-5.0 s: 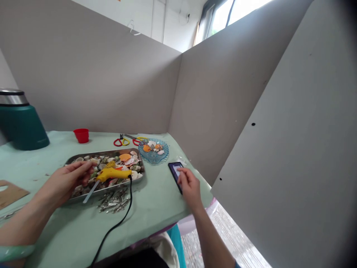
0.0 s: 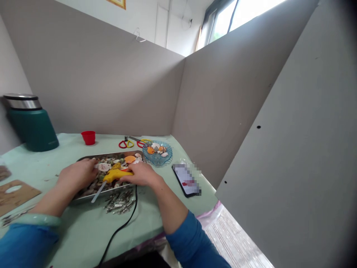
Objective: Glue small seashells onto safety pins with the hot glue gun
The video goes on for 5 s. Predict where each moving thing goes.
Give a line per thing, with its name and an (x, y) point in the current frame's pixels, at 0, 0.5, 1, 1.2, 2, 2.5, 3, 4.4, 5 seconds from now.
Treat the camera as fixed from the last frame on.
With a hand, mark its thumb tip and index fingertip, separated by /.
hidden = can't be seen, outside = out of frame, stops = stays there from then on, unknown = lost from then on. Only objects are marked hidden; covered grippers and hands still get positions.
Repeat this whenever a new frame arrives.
right hand: (116, 182)/(131, 179) (118, 181)/(132, 177) (126, 176)/(133, 171) (119, 169)/(124, 164) (112, 162)/(111, 161) (114, 164)/(110, 161) (113, 166)/(110, 162) (123, 176)/(128, 172) (123, 177)/(129, 172)

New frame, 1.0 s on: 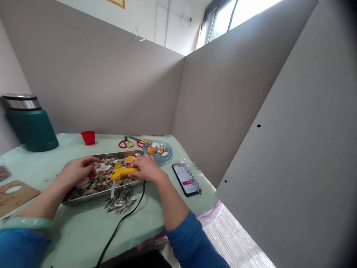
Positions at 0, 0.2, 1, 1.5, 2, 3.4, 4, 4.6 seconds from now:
yellow hot glue gun: (122, 173) (118, 174) (114, 175) (114, 175) (114, 175) (119, 174) stops
right hand: (126, 176)/(133, 171) (119, 169)/(124, 164) (112, 162)/(110, 161) (113, 164)/(109, 161) (112, 166)/(109, 162) (122, 176)/(128, 171) (123, 176)/(129, 172) (127, 179)/(127, 171)

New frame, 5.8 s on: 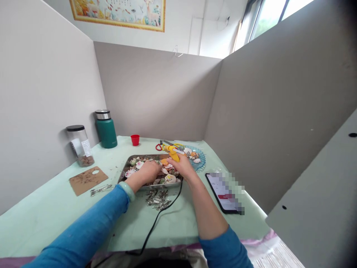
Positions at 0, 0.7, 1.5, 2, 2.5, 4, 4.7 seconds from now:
left hand: (158, 173)/(159, 172) (167, 181)/(164, 179) (163, 174)/(164, 174) (161, 170)/(162, 172) (160, 172)/(161, 173) (153, 195)/(152, 200) (159, 164)/(161, 160)

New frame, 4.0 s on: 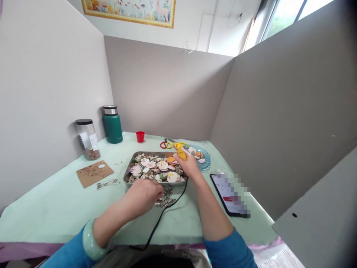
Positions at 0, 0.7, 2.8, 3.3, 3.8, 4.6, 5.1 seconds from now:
yellow hot glue gun: (181, 151) (181, 152) (182, 147) (170, 151) stops
left hand: (158, 192)/(158, 197) (164, 161)/(166, 158) (151, 153)/(151, 154) (154, 152)/(154, 154) (148, 150)/(146, 151) (154, 164)/(156, 155) (146, 168)/(150, 168)
right hand: (175, 156)/(176, 152) (175, 155)/(177, 152) (176, 153)/(176, 152) (166, 159)/(167, 160) (168, 159)/(169, 158) stops

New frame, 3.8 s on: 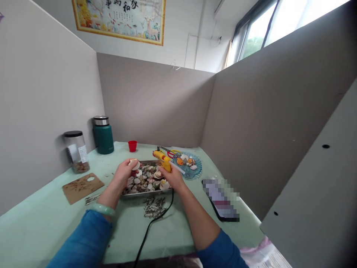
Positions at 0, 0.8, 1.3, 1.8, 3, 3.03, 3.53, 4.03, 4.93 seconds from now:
white seashell with a red spot: (135, 165) hidden hidden hidden hidden hidden hidden hidden (153, 171)
left hand: (140, 160)/(138, 162) (146, 174)/(148, 165) (138, 179)/(142, 178) (137, 180)/(139, 180) (148, 210)/(147, 214) (149, 210)/(148, 214) (125, 175)/(127, 176) (132, 170)/(134, 171) (154, 168)/(154, 168)

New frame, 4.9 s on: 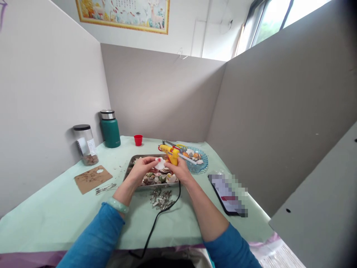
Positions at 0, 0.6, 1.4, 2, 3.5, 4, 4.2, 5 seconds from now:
white seashell with a red spot: (160, 164) (160, 164) (158, 170) (161, 164) (151, 155) (147, 153) (148, 154) (150, 159)
left hand: (161, 161)/(161, 161) (160, 163)/(160, 158) (161, 168)/(162, 165) (158, 160)/(160, 162) (151, 157)/(155, 151) (144, 153)/(149, 149) (144, 153)/(150, 150) (150, 155)/(152, 157)

